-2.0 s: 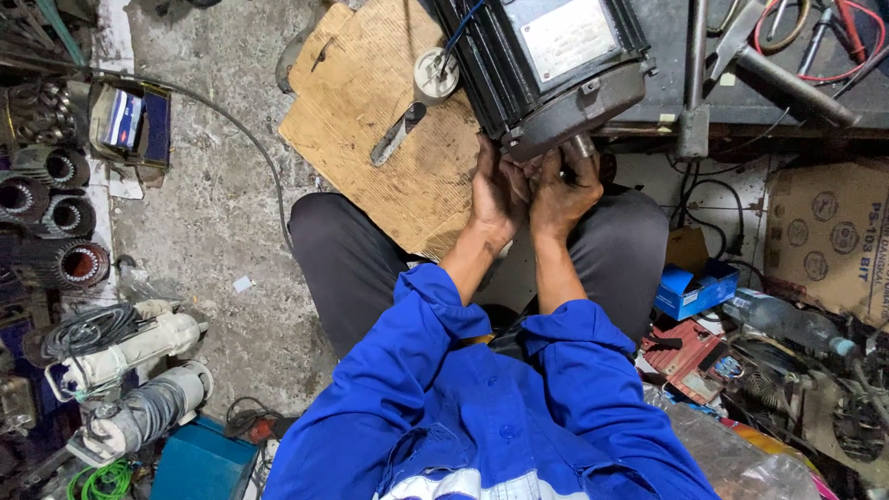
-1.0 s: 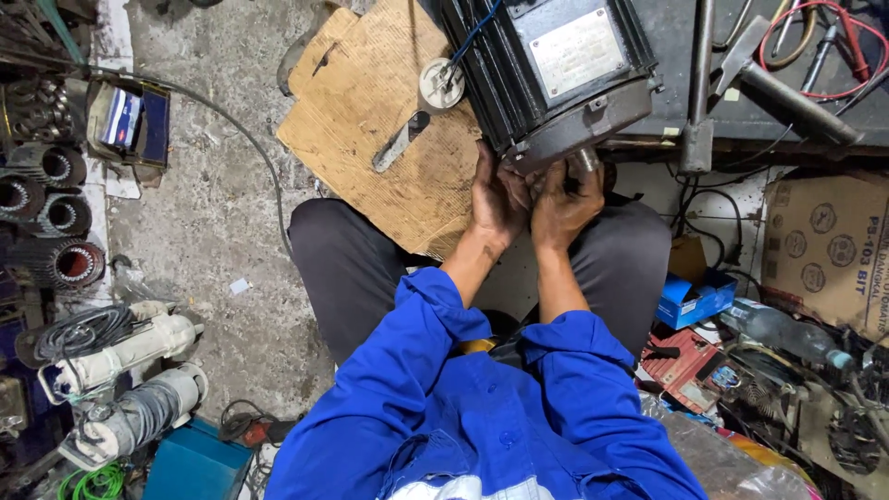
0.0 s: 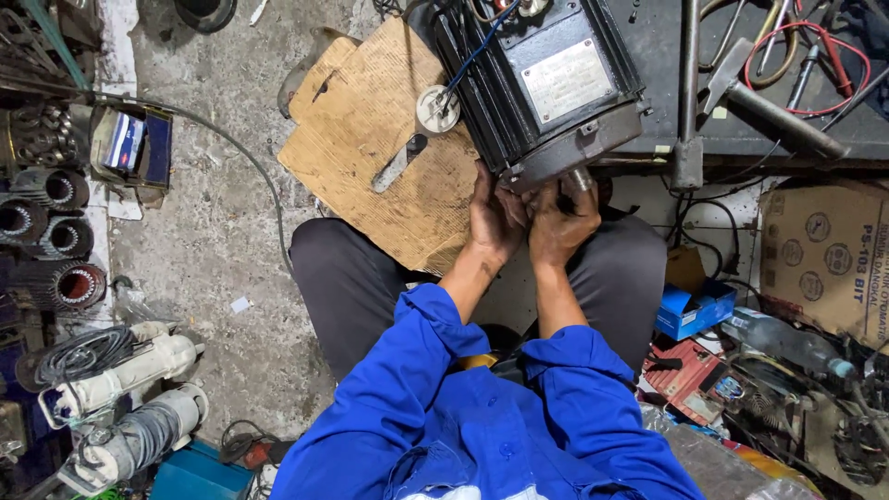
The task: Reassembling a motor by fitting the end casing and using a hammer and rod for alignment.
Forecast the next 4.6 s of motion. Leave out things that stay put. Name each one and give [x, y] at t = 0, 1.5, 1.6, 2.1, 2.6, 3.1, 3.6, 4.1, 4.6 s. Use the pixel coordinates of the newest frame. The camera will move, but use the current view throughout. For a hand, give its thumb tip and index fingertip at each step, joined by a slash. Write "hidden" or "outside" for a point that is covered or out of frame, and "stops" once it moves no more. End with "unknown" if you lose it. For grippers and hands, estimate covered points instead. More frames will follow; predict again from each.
left hand: [471, 167]/[523, 164] [470, 164]/[529, 160] [469, 161]/[530, 155] [472, 163]/[531, 155] [469, 183]/[509, 175] [468, 181]/[506, 174] [472, 178]/[506, 169] stops
right hand: [550, 177]/[558, 170] [559, 175]/[561, 170] [556, 176]/[562, 169] [556, 178]/[561, 168] [560, 177]/[563, 167] [561, 170]/[566, 165] [566, 166]/[570, 166] stops

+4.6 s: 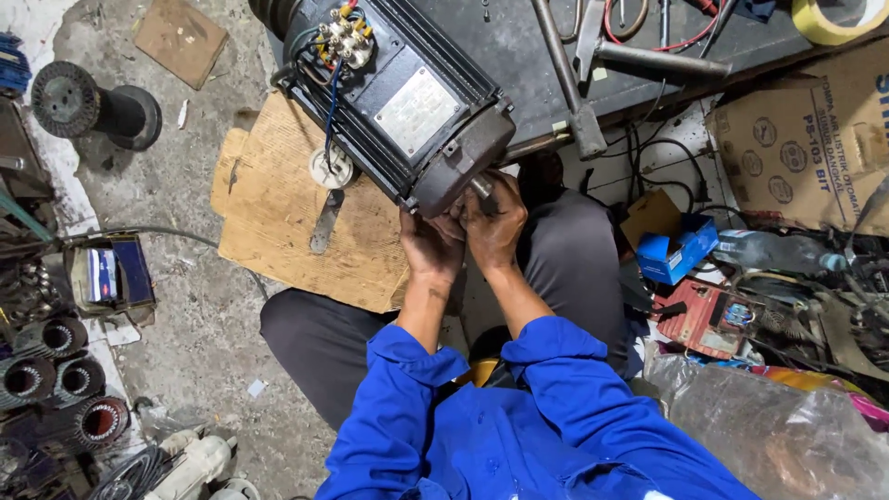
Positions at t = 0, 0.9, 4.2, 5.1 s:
long black T-handle socket wrench: hidden hidden [783, 260] [554, 311]
right hand: [469, 185]/[471, 181] [468, 186]/[469, 185] [785, 267]/[764, 220] [602, 377]/[601, 345]

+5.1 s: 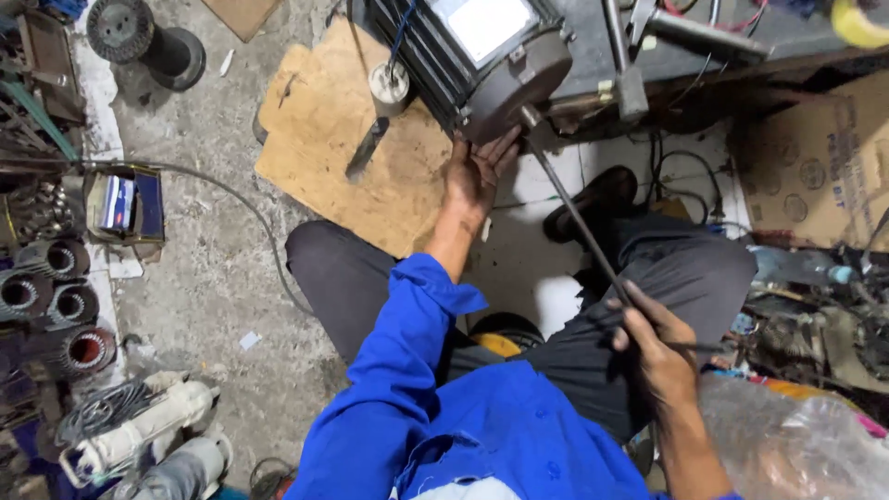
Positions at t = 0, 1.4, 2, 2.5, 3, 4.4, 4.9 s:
long black T-handle socket wrench: [590, 243] [583, 219] [580, 216] [578, 216] [580, 211] [574, 219] [575, 221]
left hand: [457, 128]/[491, 114] [477, 130]/[504, 118] [506, 127]/[509, 121] [507, 124]/[509, 116] [507, 122]/[514, 115] [515, 122]/[510, 124] [513, 127]/[509, 127]
right hand: [634, 312]/[636, 281] [615, 284]/[619, 259] [611, 282]/[617, 256] [604, 279]/[615, 258] [606, 268]/[618, 256] [610, 301]/[635, 266] [615, 299]/[649, 270]

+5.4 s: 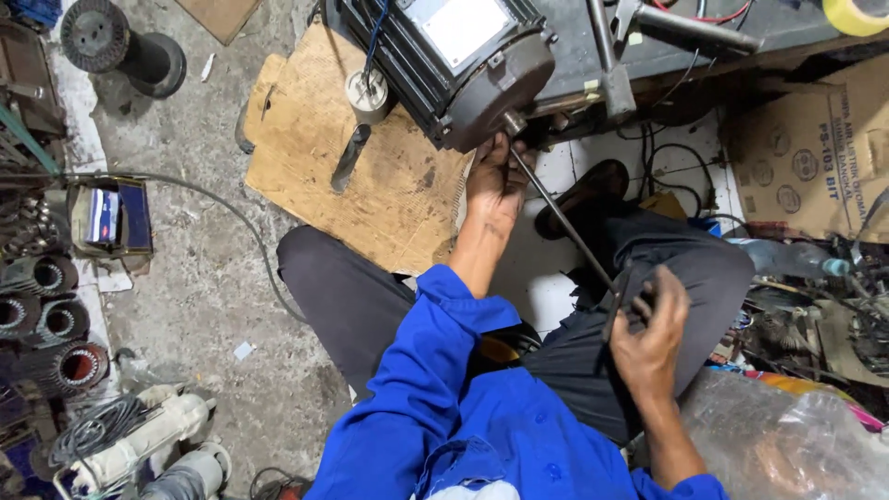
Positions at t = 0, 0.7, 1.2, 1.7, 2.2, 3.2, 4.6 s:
long black T-handle socket wrench: [571, 232] [570, 225] [572, 225] [577, 219] [572, 218] [563, 215] [624, 180]
left hand: [501, 135]/[497, 137] [499, 136]/[498, 138] [500, 134]/[496, 131] [501, 135]/[495, 132] [502, 136]/[496, 135] [430, 140]/[465, 123] [570, 111]/[590, 90]
right hand: [617, 302]/[648, 271] [633, 287]/[628, 275] [617, 302]/[622, 274] [643, 301]/[671, 279] [617, 305]/[616, 267] [617, 283]/[614, 269] [669, 281]/[667, 253]

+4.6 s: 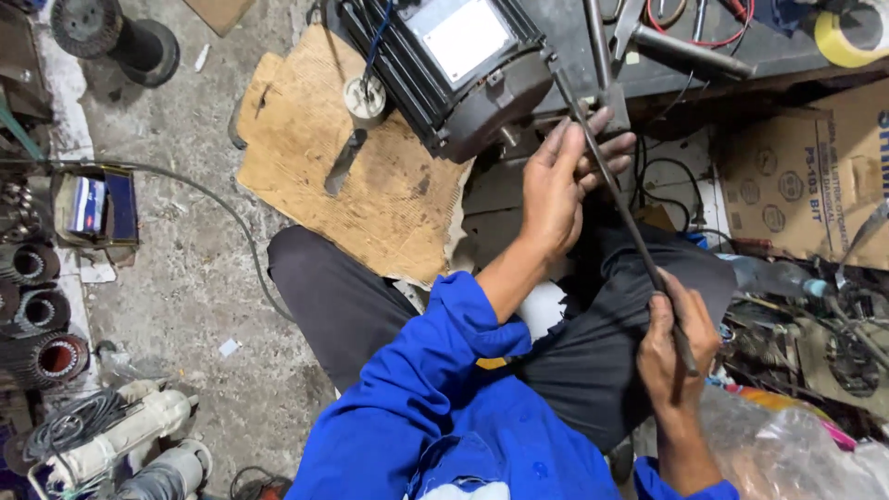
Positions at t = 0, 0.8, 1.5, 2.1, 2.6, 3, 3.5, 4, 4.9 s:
long black T-handle socket wrench: [620, 204] [630, 198] [640, 196] [648, 188] [643, 190] [649, 192] [647, 184] [653, 186] [418, 213]
steel hammer with metal handle: [671, 47] [671, 47] [671, 47] [671, 47] [671, 47] [671, 47] [671, 47] [671, 47] [651, 53]
left hand: [570, 135]/[590, 115] [584, 120]/[600, 94] [626, 154]/[635, 141] [626, 153]/[634, 133] [625, 149]/[631, 134] [629, 145]/[638, 130] [630, 145]/[640, 132] [623, 132]/[639, 124] [431, 174]/[406, 156]
right hand: [658, 304]/[658, 277] [673, 294]/[684, 265] [709, 311]/[778, 269] [705, 306]/[753, 270] [703, 309]/[741, 270] [745, 285]/[728, 271] [704, 296]/[717, 270] [761, 285]/[719, 288] [674, 76]/[668, 39]

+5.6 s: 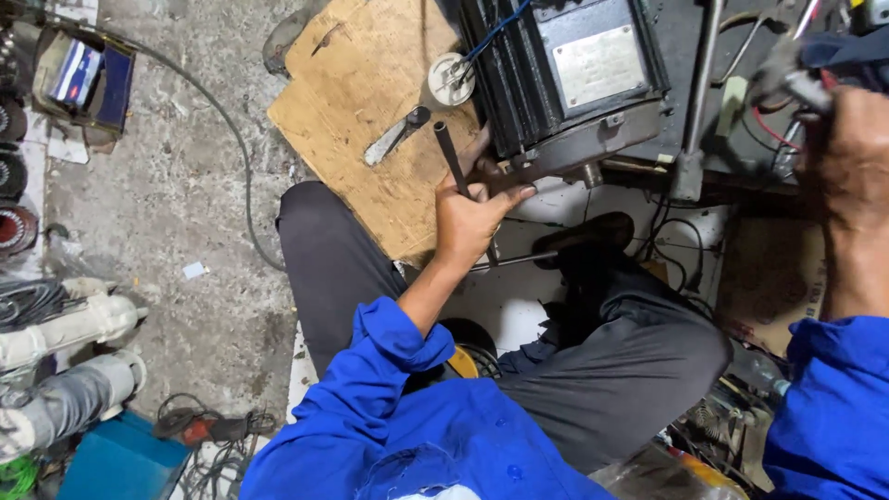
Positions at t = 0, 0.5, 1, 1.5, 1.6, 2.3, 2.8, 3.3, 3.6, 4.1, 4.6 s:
long black T-handle socket wrench: [471, 201] [476, 202] [479, 202] [485, 205] [484, 197] stops
steel hammer with metal handle: [822, 100] [645, 263] [623, 218] [642, 242] [640, 205] [667, 197] [668, 184] [653, 217] [619, 211] [630, 204] [690, 177]
left hand: [528, 192]/[490, 129] [534, 192]/[494, 131] [535, 188]/[503, 141] [537, 189]/[507, 144] [533, 188]/[506, 142] [537, 183]/[514, 148] [532, 182]/[503, 135] [530, 181]/[498, 130] [534, 179]/[500, 138] [534, 175]/[500, 127] [535, 180]/[505, 130]
right hand: [829, 115]/[832, 104] [657, 232]/[657, 232] [645, 190]/[650, 196] [648, 187]/[658, 196] [657, 169]/[665, 178] [678, 160]/[683, 171] [683, 155]/[687, 160] [660, 190]/[655, 188] [631, 197]/[630, 193] [640, 181]/[642, 180] [712, 137]/[715, 147]

